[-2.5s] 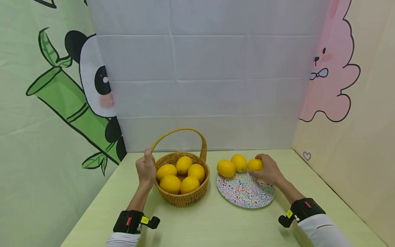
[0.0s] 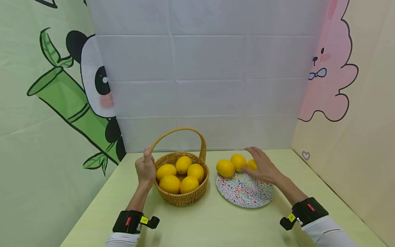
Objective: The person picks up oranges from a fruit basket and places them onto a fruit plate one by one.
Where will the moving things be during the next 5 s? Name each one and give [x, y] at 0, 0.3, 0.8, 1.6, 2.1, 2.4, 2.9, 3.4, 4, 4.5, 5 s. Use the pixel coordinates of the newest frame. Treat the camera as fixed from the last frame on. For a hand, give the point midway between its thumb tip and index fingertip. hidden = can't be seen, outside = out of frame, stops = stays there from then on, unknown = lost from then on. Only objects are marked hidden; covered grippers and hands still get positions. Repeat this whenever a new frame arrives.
yellow-orange citrus fruit: [189, 185] [189, 185] [189, 185] [189, 185] [189, 185] [189, 185] [189, 185] [187, 185] [187, 183] [189, 178] [195, 166]
right hand: [238, 159] [229, 160] [214, 165] [188, 173] [179, 178] [178, 176] [176, 181] [176, 185] [176, 183] [178, 174] [186, 162]

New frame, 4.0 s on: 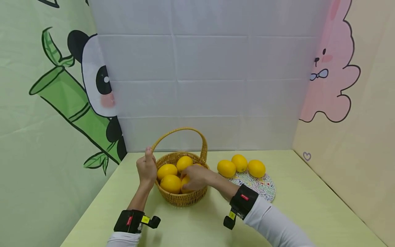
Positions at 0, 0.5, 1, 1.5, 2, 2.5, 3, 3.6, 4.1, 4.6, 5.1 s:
yellow-orange citrus fruit: [189, 183] [191, 178] [197, 166] [212, 161] [223, 168] [226, 174] [226, 178] stops
right hand: [177, 183] [180, 174] [187, 161] [205, 156] [215, 162] [219, 169] [218, 173] [220, 176] [221, 176] [221, 175] [224, 169]

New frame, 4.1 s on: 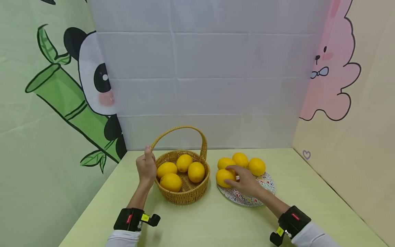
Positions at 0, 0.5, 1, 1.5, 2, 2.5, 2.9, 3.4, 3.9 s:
left hand: [146, 155] [146, 155] [146, 155] [146, 155] [146, 155] [146, 156] [149, 155] [152, 153] [155, 153]
right hand: [219, 174] [220, 174] [222, 168] [220, 166] [206, 166] [192, 170] [185, 169] [182, 169] [181, 171]

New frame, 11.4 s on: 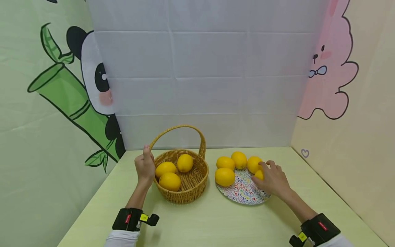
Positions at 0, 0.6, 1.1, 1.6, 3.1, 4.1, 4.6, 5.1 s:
right hand: [250, 170] [248, 166] [239, 162] [223, 162] [178, 167] [164, 171] [158, 174] [159, 178]

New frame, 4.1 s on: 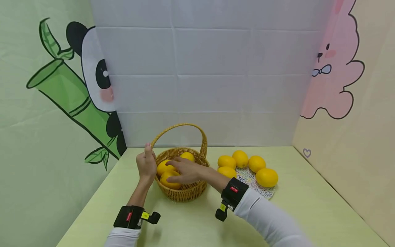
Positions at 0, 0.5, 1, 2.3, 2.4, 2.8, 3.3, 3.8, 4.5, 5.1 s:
yellow-orange citrus fruit: [171, 180] [171, 180] [170, 180] [173, 174] [175, 173] [179, 170] [191, 164] [210, 161] [227, 164] [240, 167]
right hand: [162, 171] [156, 174] [157, 177] [163, 173] [163, 171] [168, 167] [182, 162] [200, 159] [219, 163] [229, 167]

